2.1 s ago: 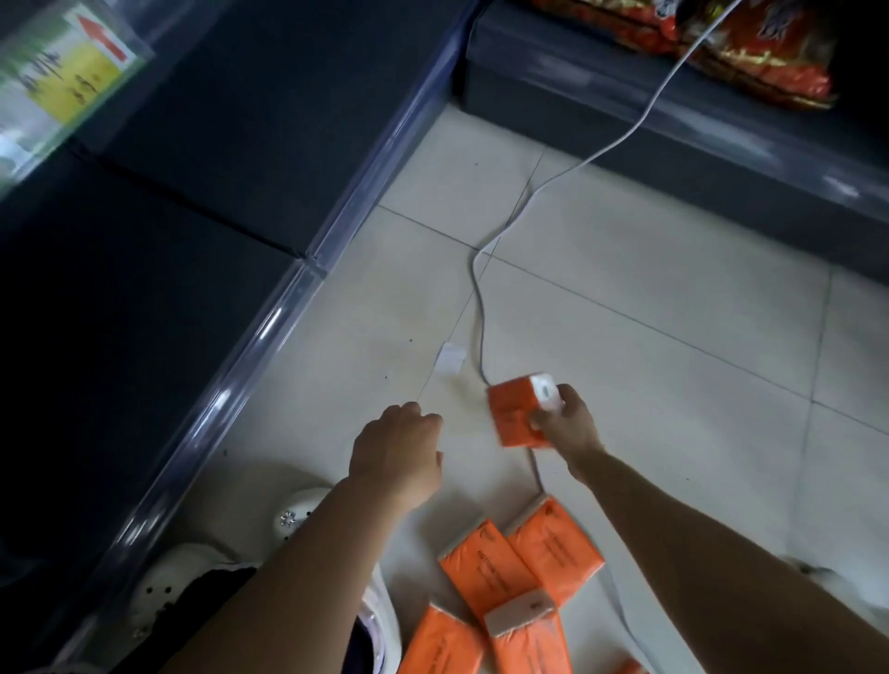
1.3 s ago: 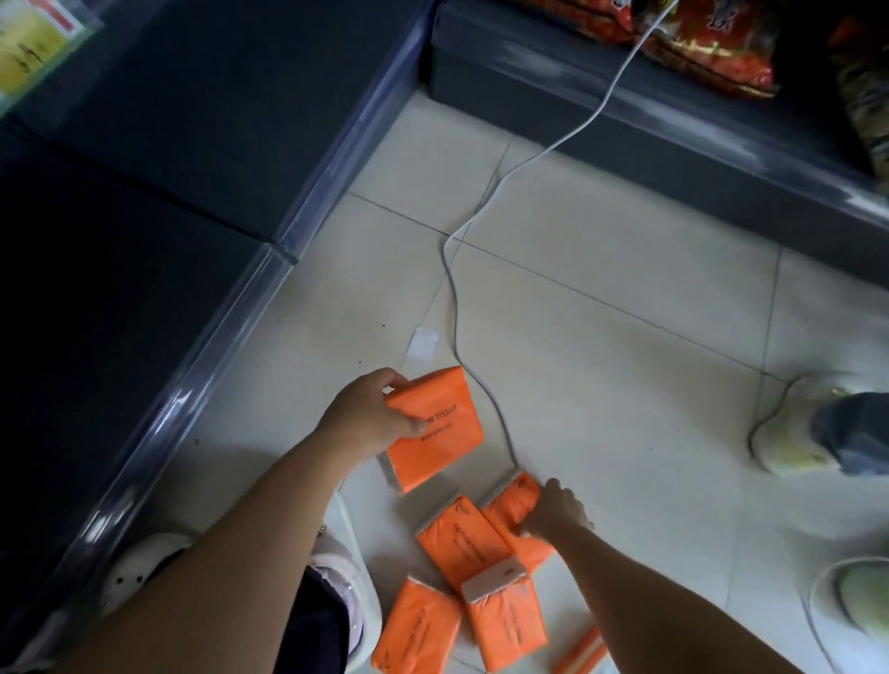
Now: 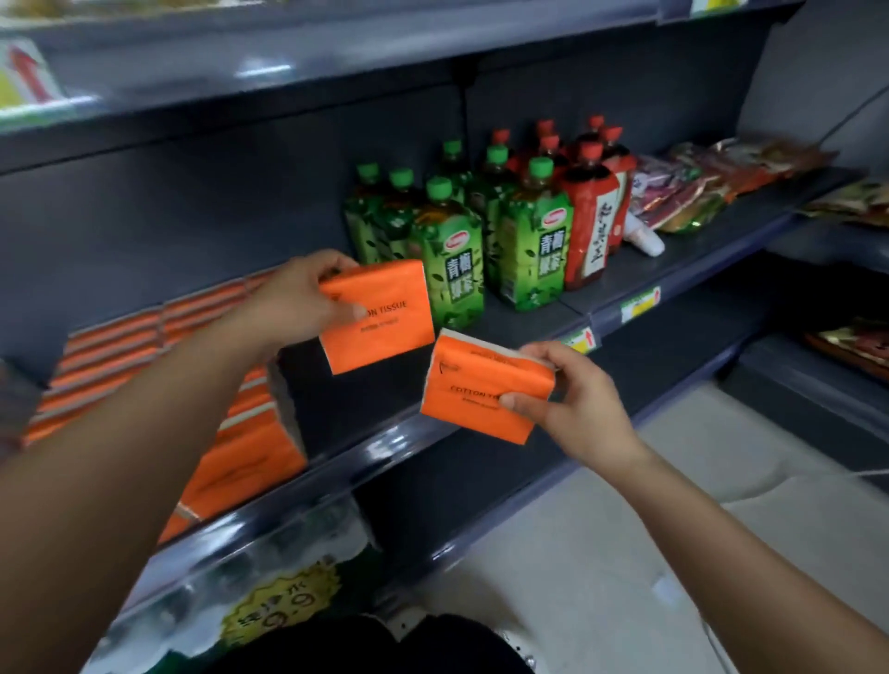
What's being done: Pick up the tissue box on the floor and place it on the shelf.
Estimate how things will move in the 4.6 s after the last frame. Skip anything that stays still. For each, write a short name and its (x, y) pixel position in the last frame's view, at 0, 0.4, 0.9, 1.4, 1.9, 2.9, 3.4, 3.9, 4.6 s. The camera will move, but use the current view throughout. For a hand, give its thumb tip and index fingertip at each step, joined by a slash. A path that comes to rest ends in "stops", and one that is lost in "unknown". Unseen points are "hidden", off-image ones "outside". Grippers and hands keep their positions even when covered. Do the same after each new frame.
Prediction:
orange tissue pack: (378, 315) (312, 308) (306, 296) (303, 299) (301, 294) hidden hidden hidden hidden
orange tissue pack: (483, 389) (353, 348) (316, 331) (311, 334) (300, 330) (313, 314) stops
left hand: (363, 316)/(365, 280) (299, 310)/(285, 272) (288, 300)/(287, 270) (270, 307)/(284, 290) (257, 294)/(283, 287) (618, 530)/(630, 521) outside outside (634, 663)/(642, 631)
right hand: (501, 406)/(518, 362) (378, 352)/(374, 317) (343, 321)/(337, 290) (334, 327)/(324, 297) (319, 332)/(328, 287) (661, 590)/(664, 546) outside outside outside

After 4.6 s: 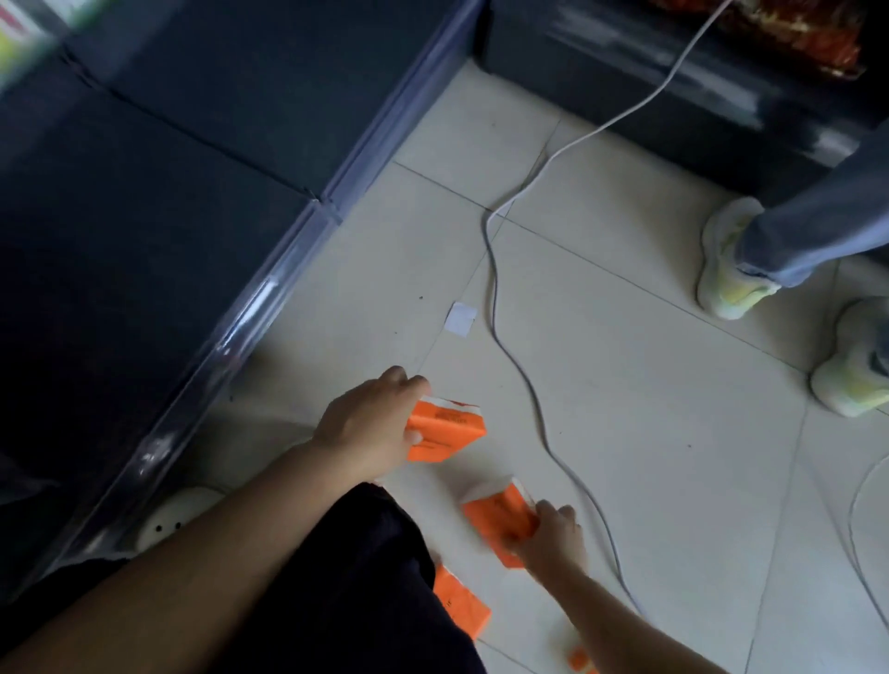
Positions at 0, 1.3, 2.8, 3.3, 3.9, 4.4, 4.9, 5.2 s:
orange tissue pack: (500, 521) hidden outside stops
orange tissue pack: (460, 603) (460, 603) (460, 603) (460, 603) (453, 587) (458, 557) (498, 502) (501, 506)
orange tissue pack: (581, 660) (581, 660) (581, 660) (581, 660) (581, 660) (581, 660) (581, 660) (641, 631)

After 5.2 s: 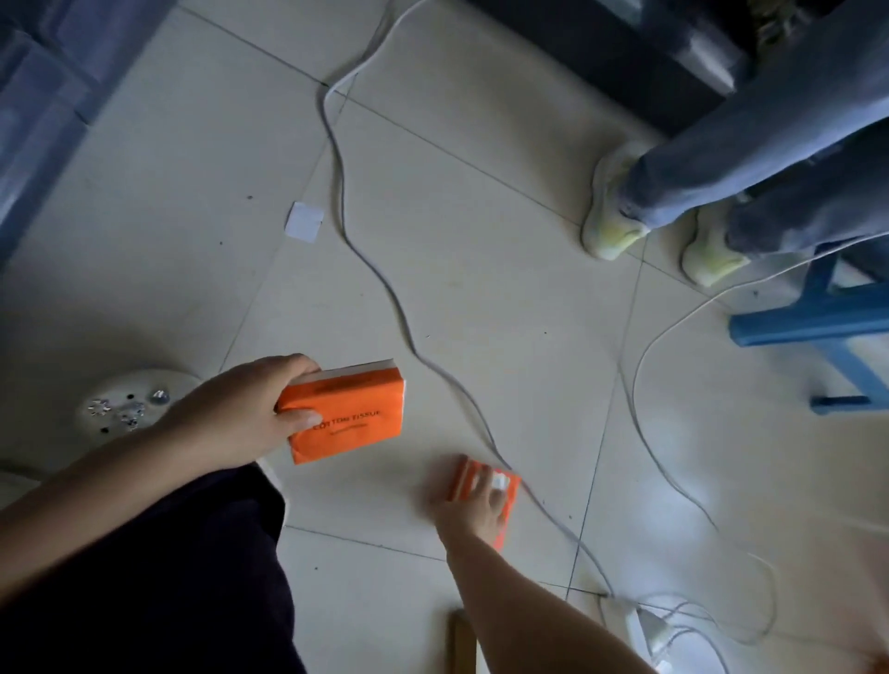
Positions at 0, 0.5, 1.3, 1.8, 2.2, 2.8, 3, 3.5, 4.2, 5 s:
orange tissue pack: (344, 413) (305, 386) outside hidden hidden hidden hidden hidden hidden hidden
orange tissue pack: (486, 499) (387, 374) hidden hidden hidden hidden hidden hidden hidden hidden
left hand: (319, 414)/(325, 380) (278, 394)/(283, 361) outside unknown
right hand: (433, 504)/(487, 468) (371, 412)/(402, 355) outside unknown

